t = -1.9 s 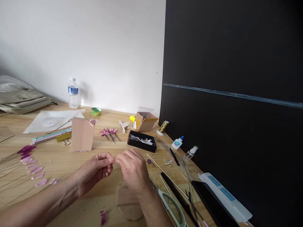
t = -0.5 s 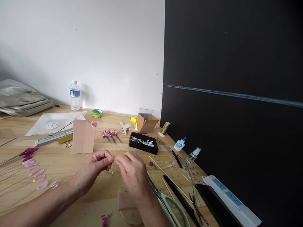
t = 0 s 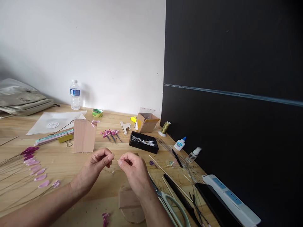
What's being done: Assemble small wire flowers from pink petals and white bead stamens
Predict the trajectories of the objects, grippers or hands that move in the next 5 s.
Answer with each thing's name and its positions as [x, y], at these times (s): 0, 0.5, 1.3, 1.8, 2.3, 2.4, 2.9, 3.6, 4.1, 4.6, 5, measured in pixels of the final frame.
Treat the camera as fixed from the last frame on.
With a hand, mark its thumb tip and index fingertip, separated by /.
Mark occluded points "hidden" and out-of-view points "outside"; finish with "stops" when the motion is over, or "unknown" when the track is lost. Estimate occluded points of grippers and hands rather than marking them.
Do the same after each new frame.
thin gold wire stem: [116, 160] [117, 151] [113, 159] stops
left hand: [113, 154]/[109, 164] [113, 151]/[108, 161] [114, 153]/[118, 152] [112, 152]/[109, 158] [111, 158]/[115, 160] [111, 157]/[115, 159] [115, 157]/[109, 162] [112, 154]/[109, 160] [107, 158]/[117, 160] [109, 157]/[114, 159] [113, 158]/[108, 163]
right hand: [121, 161]/[121, 166] [122, 157]/[123, 150] [111, 161]/[111, 169] [115, 159]/[115, 167] [114, 162]/[113, 164] [115, 161]/[113, 164] [119, 158]/[114, 162] [115, 160]/[113, 168] [116, 155]/[114, 165] [113, 161]/[115, 165] [118, 160]/[114, 166]

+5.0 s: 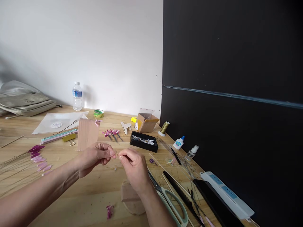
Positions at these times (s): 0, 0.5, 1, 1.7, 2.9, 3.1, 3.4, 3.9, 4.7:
left hand: [117, 154]/[112, 159] [115, 153]/[114, 159] [114, 152]/[119, 153] [112, 156]/[120, 155] [115, 155]/[111, 156] [116, 151]/[110, 157] [115, 153]/[113, 160] stops

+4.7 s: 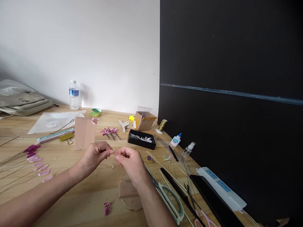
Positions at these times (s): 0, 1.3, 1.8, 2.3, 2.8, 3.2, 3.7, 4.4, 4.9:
thin gold wire stem: [115, 153] [115, 153] [112, 151] [114, 156] [114, 153] [110, 154] [114, 154] [118, 160] [117, 156]
left hand: [115, 152]/[110, 158] [116, 150]/[109, 159] [114, 147]/[106, 156] [115, 154]/[112, 162] [115, 152]/[110, 160] [113, 149]/[106, 156] [115, 150]/[109, 154] [114, 160]/[113, 164] [111, 154]/[110, 161]
right hand: [116, 155]/[115, 157] [118, 153]/[119, 155] [117, 155]/[110, 156] [114, 160]/[116, 161] [114, 154]/[117, 155] [112, 158]/[103, 163] [117, 154]/[116, 159] [123, 161]/[124, 164] [121, 155]/[118, 153]

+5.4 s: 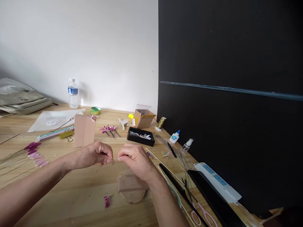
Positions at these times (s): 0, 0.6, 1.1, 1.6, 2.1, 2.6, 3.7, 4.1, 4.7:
thin gold wire stem: [116, 160] [111, 151] [115, 156] [116, 149] [116, 154] [115, 151] [113, 144] [108, 148] [107, 147]
left hand: [108, 161]/[108, 166] [104, 150]/[100, 156] [112, 156]/[109, 162] [110, 149]/[106, 155] [111, 155]/[107, 159] [110, 147]/[107, 153] [112, 141]/[112, 143] [111, 138]/[109, 145] [111, 137]/[108, 143]
right hand: [120, 157]/[119, 163] [131, 149]/[130, 155] [120, 154]/[119, 160] [135, 143]/[133, 147] [123, 150]/[122, 158] [122, 152]/[121, 158] [111, 148]/[112, 150] [108, 150]/[110, 152] [105, 150]/[107, 154]

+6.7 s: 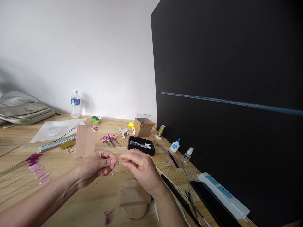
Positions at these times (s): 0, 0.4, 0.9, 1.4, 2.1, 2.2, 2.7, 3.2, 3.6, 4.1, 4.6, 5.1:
thin gold wire stem: [119, 162] [118, 165] [120, 162] [120, 165] [118, 164] [117, 164] [118, 163] [118, 162] [117, 157] [116, 159] [117, 161] [114, 152]
small white bead stamen: [113, 174] [113, 174] [113, 174] [113, 174] [113, 174] [113, 174] [113, 174] [113, 174] [113, 174] [113, 174] [113, 174] [116, 168]
left hand: [119, 159]/[115, 165] [121, 162]/[117, 167] [119, 159]/[115, 167] [118, 161]/[118, 167] [117, 162]/[114, 165] [117, 164]/[115, 165] [117, 163]/[113, 169] [115, 160]/[115, 167] [114, 157]/[114, 160] [115, 159]/[117, 163] [114, 159]/[114, 165] [112, 152]/[111, 157]
right hand: [124, 162]/[116, 160] [120, 163]/[117, 168] [123, 160]/[122, 167] [124, 164]/[123, 169] [121, 162]/[116, 162] [119, 162]/[114, 166] [121, 161]/[120, 167] [120, 162]/[118, 165] [122, 161]/[120, 163] [118, 158]/[117, 161] [120, 156]/[118, 160] [116, 173]/[112, 177]

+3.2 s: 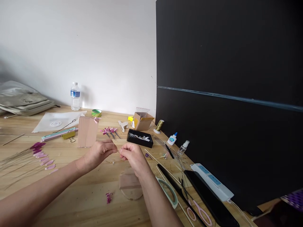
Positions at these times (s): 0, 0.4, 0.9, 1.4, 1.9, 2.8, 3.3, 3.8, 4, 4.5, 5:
thin gold wire stem: [118, 151] [118, 146] [117, 148] [117, 150] [115, 141] [120, 143] [120, 146] [119, 148] stops
small white bead stamen: [113, 163] [113, 163] [113, 163] [113, 163] [117, 157] [124, 144] [124, 146] [123, 149] [122, 149] [121, 149] [119, 147]
left hand: [116, 149]/[116, 155] [115, 146]/[115, 149] [116, 148]/[118, 152] [115, 148]/[115, 153] [113, 141]/[112, 146] [116, 144]/[115, 145] [116, 149]/[119, 148] [116, 148]/[119, 151] [115, 149]/[117, 152] [118, 149]/[118, 152] [118, 148]/[119, 150]
right hand: [120, 151]/[119, 153] [122, 151]/[120, 152] [118, 147]/[117, 150] [121, 145]/[119, 149] [116, 161]/[113, 164] [127, 145]/[122, 147] [125, 146]/[120, 147] [125, 147]/[119, 151] [124, 147]/[119, 152] [121, 147]/[117, 149] [121, 146]/[117, 146]

